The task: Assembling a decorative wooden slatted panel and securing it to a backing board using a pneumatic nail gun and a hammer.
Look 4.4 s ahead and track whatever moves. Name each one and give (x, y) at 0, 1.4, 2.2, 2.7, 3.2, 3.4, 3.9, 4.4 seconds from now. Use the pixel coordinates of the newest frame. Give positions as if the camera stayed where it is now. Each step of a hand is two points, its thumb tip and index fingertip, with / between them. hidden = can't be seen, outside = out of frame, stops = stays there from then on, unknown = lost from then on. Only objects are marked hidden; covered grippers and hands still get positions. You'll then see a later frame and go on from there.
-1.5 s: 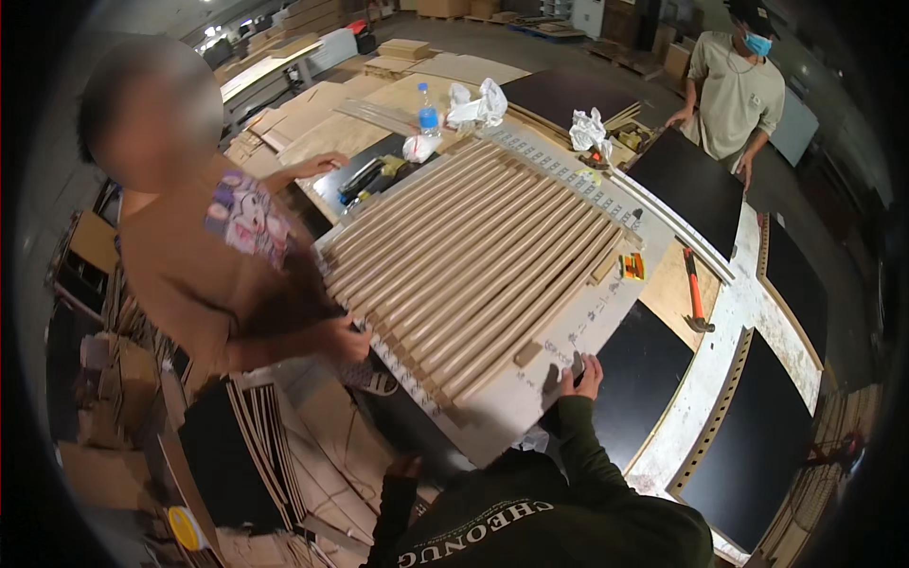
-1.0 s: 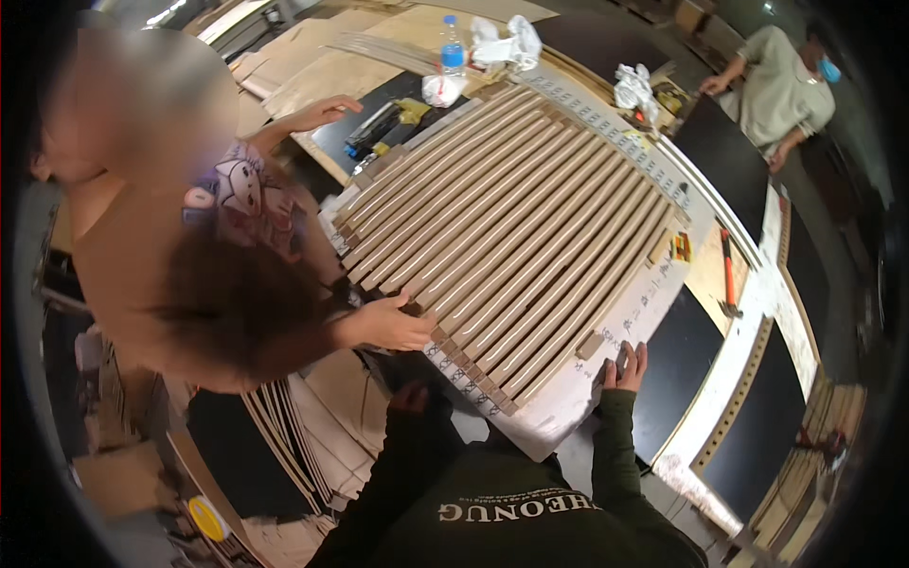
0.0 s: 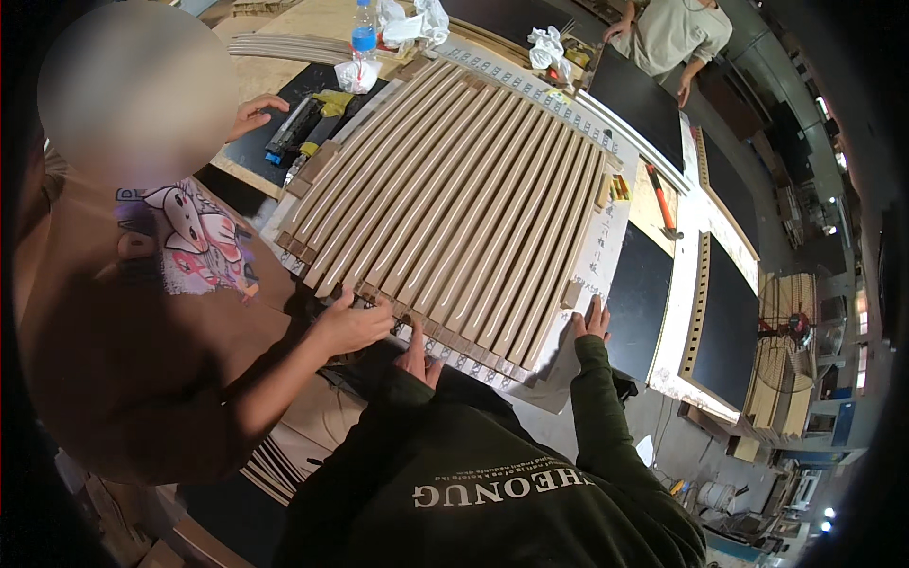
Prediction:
left hand: (440, 364)/(417, 319) (464, 385)/(437, 333) (469, 382)/(448, 332) (483, 357)/(462, 314) (454, 358)/(427, 328) (460, 360)/(437, 323) (465, 361)/(438, 323) (545, 326)/(522, 273)
right hand: (574, 317)/(597, 297) (569, 319)/(593, 299) (565, 315)/(590, 292) (569, 308)/(595, 290) (551, 326)/(574, 295) (558, 331)/(579, 300) (560, 336)/(583, 304) (586, 353)/(607, 329)

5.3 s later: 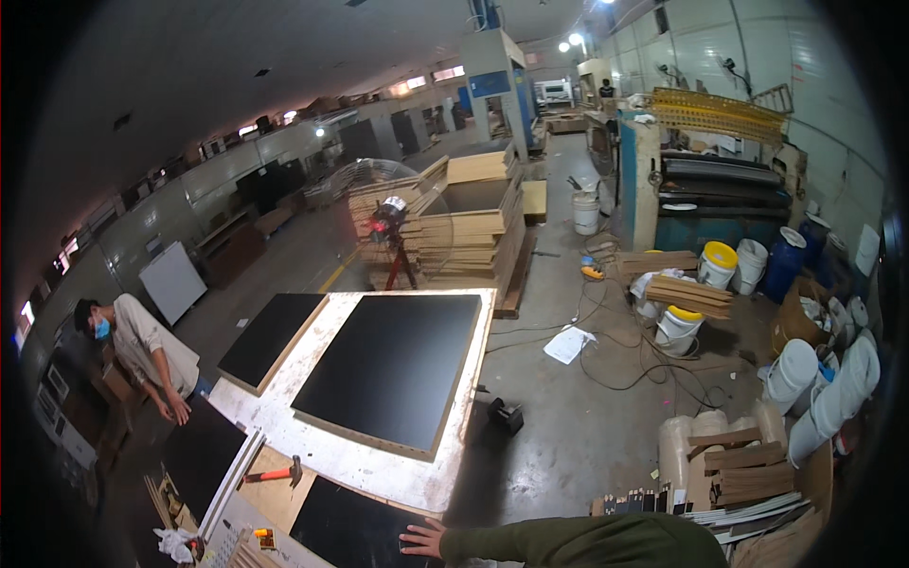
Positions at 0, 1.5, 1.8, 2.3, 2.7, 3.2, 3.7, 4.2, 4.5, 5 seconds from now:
right hand: (433, 558)/(403, 551) (460, 555)/(412, 536) (456, 551)/(412, 532) (385, 552)/(372, 536) unknown

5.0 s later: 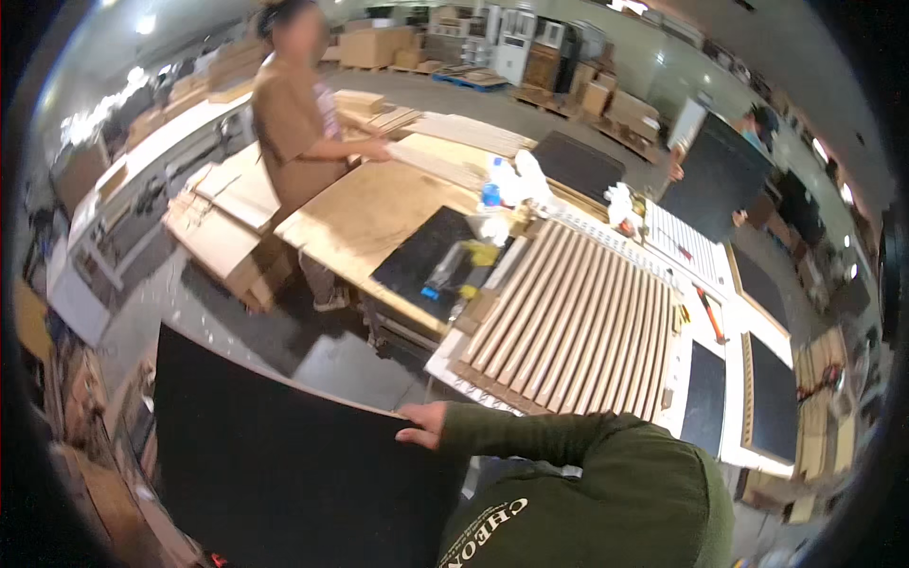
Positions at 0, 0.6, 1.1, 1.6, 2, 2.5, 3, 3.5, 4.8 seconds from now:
large black backing board: (291, 476) (615, 314) (627, 325) (608, 310) (616, 338) (615, 323) (597, 307) (606, 311) (605, 311)
left hand: outside (410, 405)/(397, 434) (411, 291)/(404, 308) (442, 334)/(434, 321) (513, 363)/(493, 362) (512, 337)/(495, 342) (501, 318)/(484, 325) (526, 317)/(502, 321) (508, 355)/(482, 322)
right hand: (401, 437)/(404, 422) (660, 428)/(652, 431) (688, 425)/(659, 416) (680, 445)/(684, 437) (716, 461)/(712, 455) (724, 447)/(713, 445) (700, 425)/(696, 421) (702, 431)/(702, 427) (653, 432)/(655, 433)

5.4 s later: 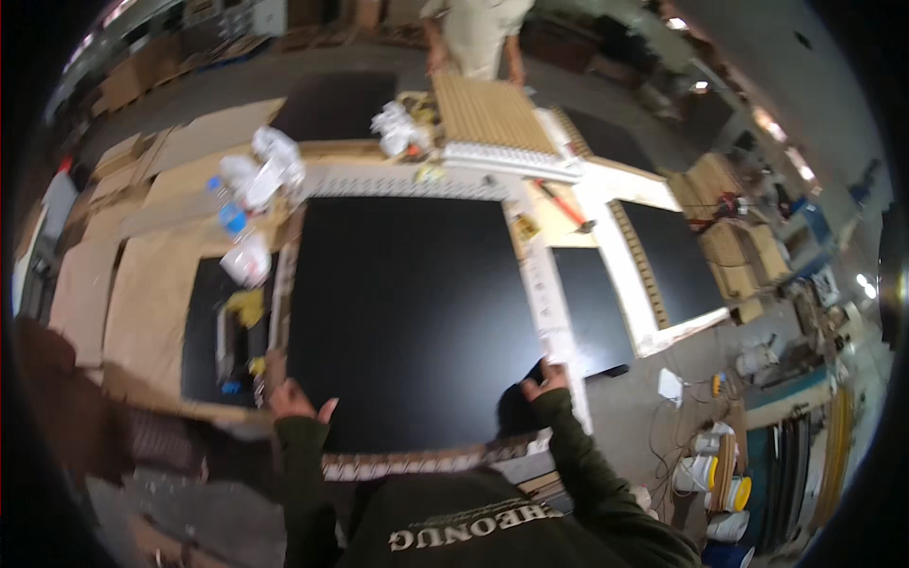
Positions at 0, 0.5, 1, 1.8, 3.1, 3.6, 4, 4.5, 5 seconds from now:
large black backing board: (409, 319) (408, 315) (419, 325) (414, 318) (394, 313) (468, 324) (441, 315) (413, 320) (417, 320)
left hand: (329, 402)/(289, 379) (304, 439)/(297, 431) (281, 404)/(256, 380) (480, 295)/(468, 259) (500, 311)/(489, 276) unknown
right hand: (529, 383)/(547, 361) (563, 385)/(562, 376) (543, 406)/(544, 398) (529, 422)/(530, 413) (542, 410)/(534, 403) (538, 434)/(534, 419) (544, 432)/(544, 413) (543, 417)/(543, 403) (551, 407)/(552, 402)

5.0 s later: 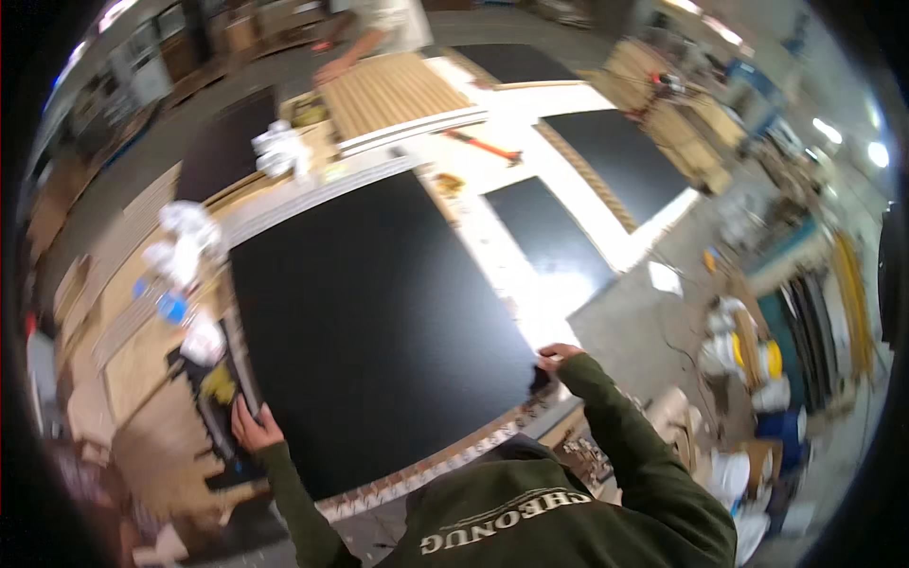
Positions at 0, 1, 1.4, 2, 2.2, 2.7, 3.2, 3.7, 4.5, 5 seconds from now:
orange-handled claw hammer: (484, 146) (487, 153) (528, 161) (421, 301) (391, 267) (385, 231) (374, 184) (415, 246) (445, 307) (470, 364)
left hand: (262, 407)/(238, 397) (424, 337)/(404, 316) (409, 346)/(390, 324) (428, 324)/(418, 315) (399, 287)/(393, 278) (389, 242)/(379, 242) (381, 196)/(371, 196) (422, 262)/(414, 259) (448, 327)/(439, 319) (467, 382)/(459, 374)
right hand: (542, 361)/(543, 354) (498, 166)/(499, 159) (539, 180)/(545, 176) (503, 241)/(509, 227) (452, 270)/(461, 266) (452, 277)/(463, 268) (454, 276)/(464, 267) (452, 273)/(461, 267) (518, 352)/(518, 351) (510, 350)/(510, 346)

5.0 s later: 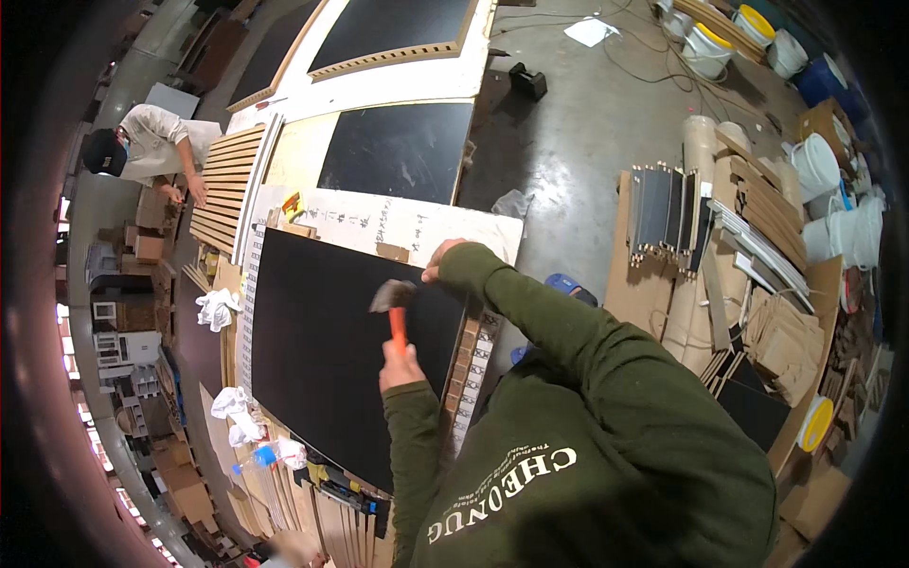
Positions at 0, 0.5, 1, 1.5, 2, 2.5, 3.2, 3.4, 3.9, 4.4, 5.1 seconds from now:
orange-handled claw hammer: (399, 331) (383, 343) (405, 346) (412, 389) (387, 494) (410, 463) (294, 370) (259, 377) (307, 385) (368, 184) (391, 179)
left hand: (408, 347)/(400, 345) (403, 347)/(393, 345) (427, 349)/(418, 350) (430, 392)/(423, 400) (392, 498)/(393, 497) (411, 491)/(408, 492) (302, 397)/(303, 395) (270, 404)/(270, 402) (302, 406)/(313, 396) (389, 369)/(354, 367) (361, 365)/(326, 362)
right hand: (429, 282)/(436, 272) (452, 292)/(452, 288) (458, 294)/(460, 294) (458, 302)/(471, 289) (431, 323)/(414, 304) (379, 394)/(329, 377) (377, 392)/(325, 374) (376, 397)/(325, 375) (352, 417)/(335, 403) (370, 191)/(356, 176) (341, 271)/(345, 263)

